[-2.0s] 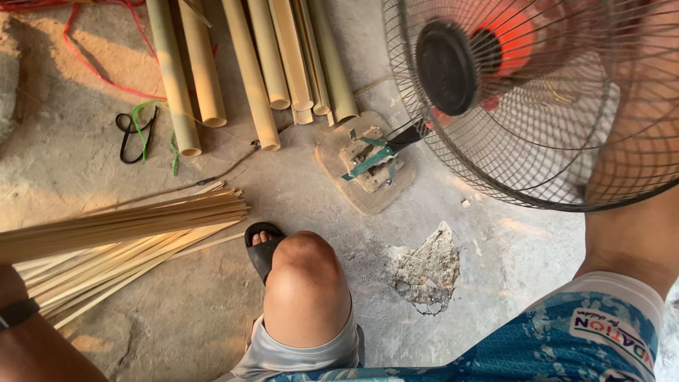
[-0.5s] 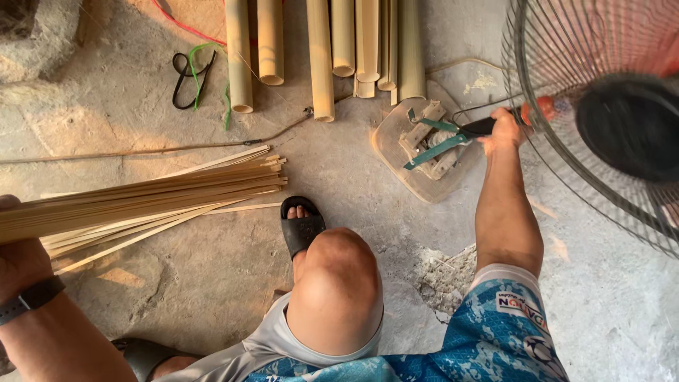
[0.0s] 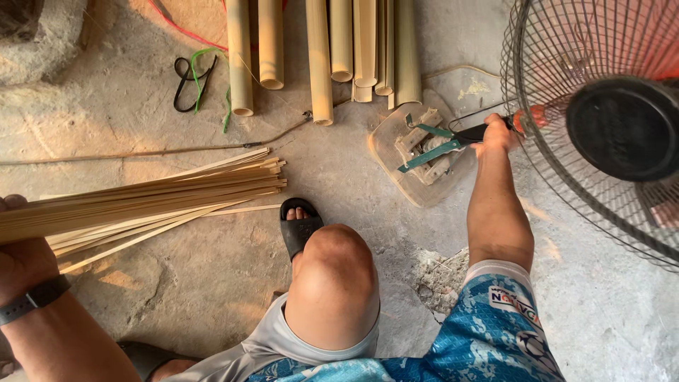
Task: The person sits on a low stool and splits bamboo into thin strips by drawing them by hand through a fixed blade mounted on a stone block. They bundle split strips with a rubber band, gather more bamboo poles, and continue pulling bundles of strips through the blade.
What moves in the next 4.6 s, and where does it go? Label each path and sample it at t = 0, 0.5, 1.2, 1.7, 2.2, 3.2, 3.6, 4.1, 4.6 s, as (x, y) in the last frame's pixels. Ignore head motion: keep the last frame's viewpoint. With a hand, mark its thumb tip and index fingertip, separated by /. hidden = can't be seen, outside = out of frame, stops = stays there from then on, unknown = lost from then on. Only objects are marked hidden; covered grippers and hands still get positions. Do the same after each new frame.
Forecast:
red and black standing fan: (599, 122) (603, 107) (603, 107) hidden hidden hidden hidden hidden hidden
bundle of thin bamboo strips: (127, 202) (111, 196) (152, 200) (117, 235) (110, 233) (103, 230) (95, 232) (87, 232) (95, 230)
single thin bamboo strip: hidden hidden hidden hidden (104, 213) (92, 190) (63, 200) hidden hidden
single thin bamboo strip: hidden hidden hidden hidden hidden hidden hidden (102, 202) (63, 200)
left hand: outside outside (32, 188)/(35, 187) (47, 224)/(53, 214) (35, 222)/(46, 217) (27, 220)/(38, 214) (11, 223)/(17, 220) (4, 217)/(9, 213) (15, 221)/(18, 216)
right hand: (488, 110)/(512, 120) (467, 120)/(491, 132) (221, 210)/(199, 187) (133, 215)/(130, 206) (83, 221)/(80, 214) (67, 193)/(74, 193) outside/(10, 206) (76, 202)/(77, 199) (11, 204)/(12, 203)

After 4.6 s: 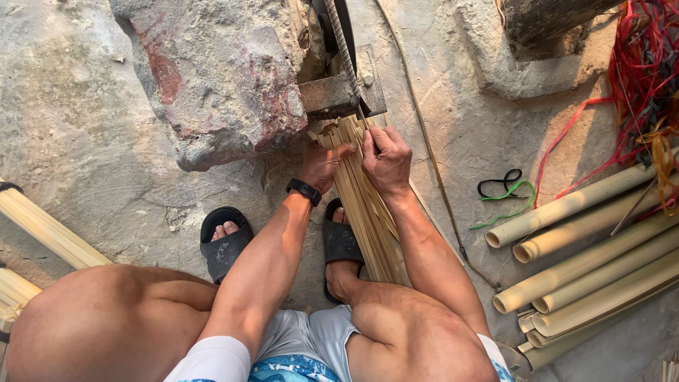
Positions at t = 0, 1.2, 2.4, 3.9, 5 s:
right hand: (369, 135)/(368, 133) (376, 165)/(374, 160) (366, 127)/(366, 128) (370, 133)/(369, 136) (376, 147)/(376, 141)

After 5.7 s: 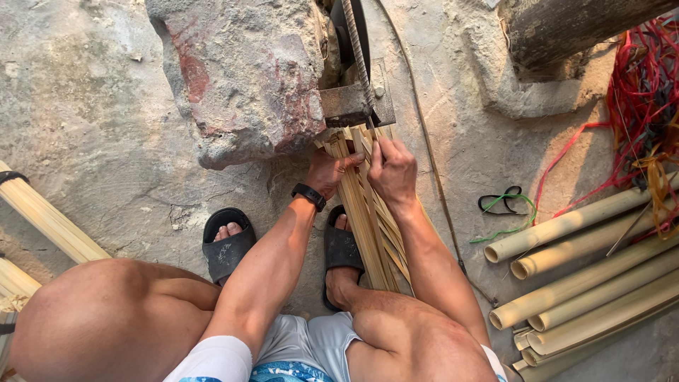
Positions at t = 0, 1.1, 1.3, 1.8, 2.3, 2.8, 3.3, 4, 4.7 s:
single thin bamboo strip: hidden (385, 206) (390, 187) hidden hidden hidden hidden hidden hidden
right hand: (378, 145)/(375, 149) (377, 186)/(380, 179) (382, 162)/(380, 157) (384, 182)/(390, 167) (373, 137)/(374, 133) (384, 174)/(383, 170) (387, 162)/(389, 154) (377, 139)/(376, 141) (376, 141)/(376, 138)

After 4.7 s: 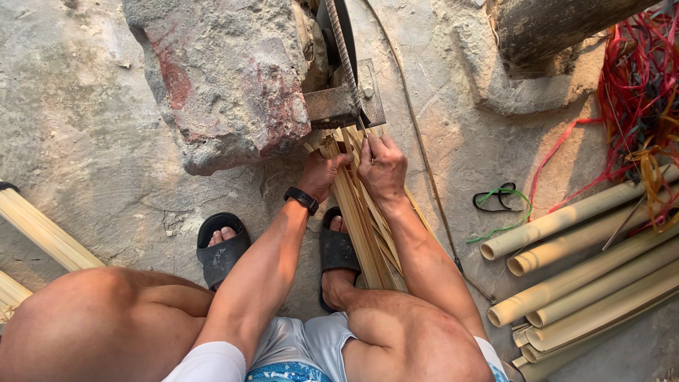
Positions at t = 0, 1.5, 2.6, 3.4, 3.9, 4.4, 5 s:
right hand: (367, 140)/(367, 138) (378, 185)/(381, 179) (371, 153)/(371, 151) (372, 153)/(370, 154) (374, 187)/(377, 174) (366, 142)/(367, 143) (372, 152)/(371, 155)

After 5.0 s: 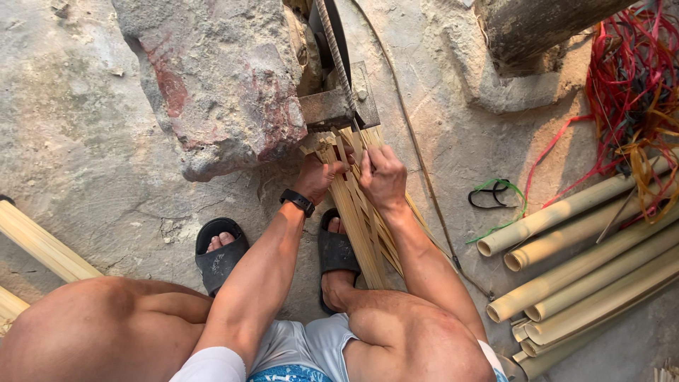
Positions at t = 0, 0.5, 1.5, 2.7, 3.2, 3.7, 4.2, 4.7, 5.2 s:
single thin bamboo strip: hidden hidden hidden hidden hidden hidden hidden (376, 204) (377, 187)
right hand: (366, 152)/(366, 155) (373, 189)/(377, 175) (367, 172)/(365, 175) (359, 140)/(359, 143) (368, 160)/(366, 162) (373, 175)/(378, 167) (358, 134)/(357, 139) (366, 179)/(366, 181) (368, 151)/(367, 154)

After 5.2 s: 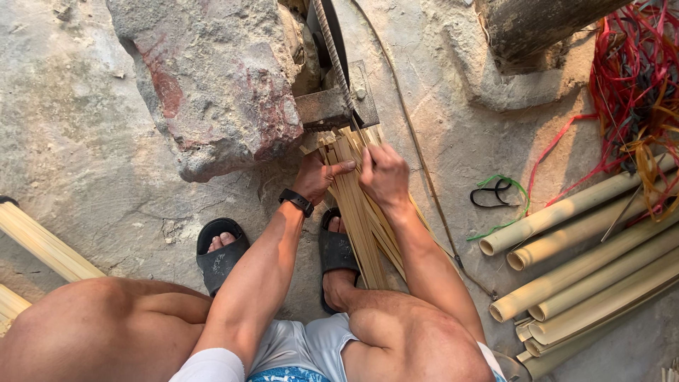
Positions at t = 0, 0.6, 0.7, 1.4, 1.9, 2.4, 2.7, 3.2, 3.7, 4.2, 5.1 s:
left hand: (357, 162)/(352, 150) (352, 151)/(351, 143) (352, 149)/(350, 142) (356, 158)/(351, 142) (358, 158)/(355, 158) (353, 153)/(353, 145) (350, 156)/(348, 147) (359, 162)/(353, 160) (351, 149)/(349, 145) (360, 154)/(358, 150) (361, 156)/(362, 150)
right hand: (367, 149)/(366, 152) (363, 144)/(363, 146) (357, 134)/(358, 139) (363, 144)/(362, 145) (373, 179)/(376, 170) (367, 155)/(367, 146) (364, 143)/(363, 144) (371, 186)/(379, 169) (362, 140)/(362, 139) (368, 184)/(369, 174) (371, 172)/(370, 169)

